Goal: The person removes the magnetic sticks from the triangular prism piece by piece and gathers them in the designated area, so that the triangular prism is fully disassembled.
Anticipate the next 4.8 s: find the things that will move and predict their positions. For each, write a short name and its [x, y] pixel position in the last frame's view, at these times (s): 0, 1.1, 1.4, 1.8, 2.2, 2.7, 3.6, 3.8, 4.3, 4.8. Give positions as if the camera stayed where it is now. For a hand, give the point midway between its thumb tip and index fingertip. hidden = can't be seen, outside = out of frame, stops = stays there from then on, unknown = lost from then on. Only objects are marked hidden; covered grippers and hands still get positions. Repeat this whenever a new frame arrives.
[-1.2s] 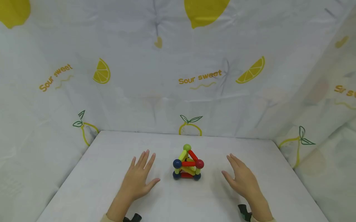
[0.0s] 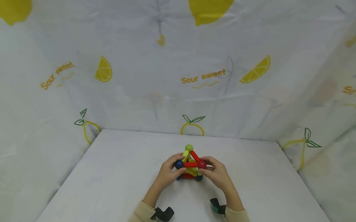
red magnetic ball: [202, 165] [202, 165] [203, 165] [203, 164] [207, 162] [205, 163] [212, 162] [213, 161] [216, 159] [216, 154]
right hand: [203, 165] [204, 165] [204, 165] [204, 164] [209, 164] [207, 164] [215, 161] [216, 161] [219, 159] [219, 154]

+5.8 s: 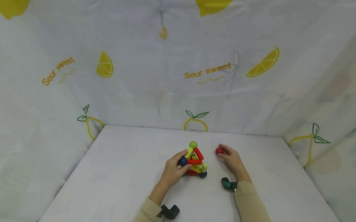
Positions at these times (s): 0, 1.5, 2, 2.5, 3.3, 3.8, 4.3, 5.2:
short red magnetic stick: [195, 162] [194, 162] [194, 162] [194, 163] [207, 155] [229, 155] [229, 157] [233, 158]
right hand: [224, 150] [205, 161] [202, 163] [199, 163] [212, 156] [236, 154] [237, 157] [241, 159]

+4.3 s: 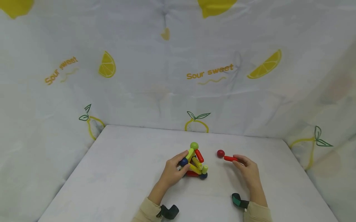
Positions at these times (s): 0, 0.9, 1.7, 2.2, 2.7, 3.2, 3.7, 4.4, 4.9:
short red magnetic stick: [199, 156] [200, 156] [199, 156] [199, 156] [199, 156] [199, 155] [200, 155] [213, 154] [233, 158]
right hand: [238, 158] [242, 160] [244, 156] [228, 153] [208, 157] [203, 158] [204, 156] [219, 155] [239, 157]

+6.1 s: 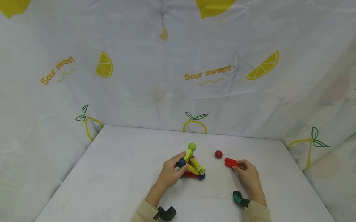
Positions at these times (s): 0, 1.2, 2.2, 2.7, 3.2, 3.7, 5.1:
short lime green magnetic stick: [202, 170] [202, 170] [202, 170] [202, 170] [203, 169] [209, 165] [231, 169]
right hand: [239, 166] [239, 160] [210, 165] [205, 168] [207, 168] [215, 163] [240, 170]

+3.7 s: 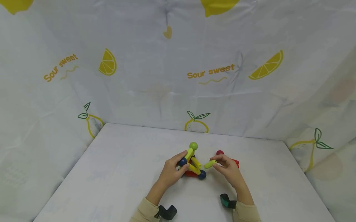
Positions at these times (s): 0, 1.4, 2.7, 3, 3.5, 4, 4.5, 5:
short lime green magnetic stick: [210, 164] [232, 169] stops
right hand: [216, 163] [241, 170] [239, 163] [232, 163] [214, 165] [202, 162] [200, 164] [206, 163]

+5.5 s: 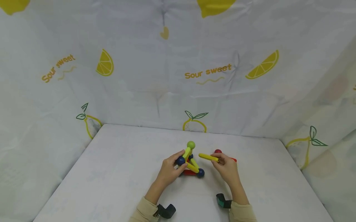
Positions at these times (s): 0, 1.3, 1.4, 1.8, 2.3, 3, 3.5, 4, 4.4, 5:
magnetic stick-and-ball prism: [190, 162] [184, 167] [184, 166] [184, 166] [186, 167] stops
long yellow magnetic stick: [209, 157] [255, 163] [254, 163] stops
left hand: [190, 158] [181, 158] [181, 157] [180, 155] [182, 156] [185, 155] stops
right hand: [216, 159] [265, 164] [265, 164] [265, 164] [265, 164] [250, 152] [212, 150] [199, 155] stops

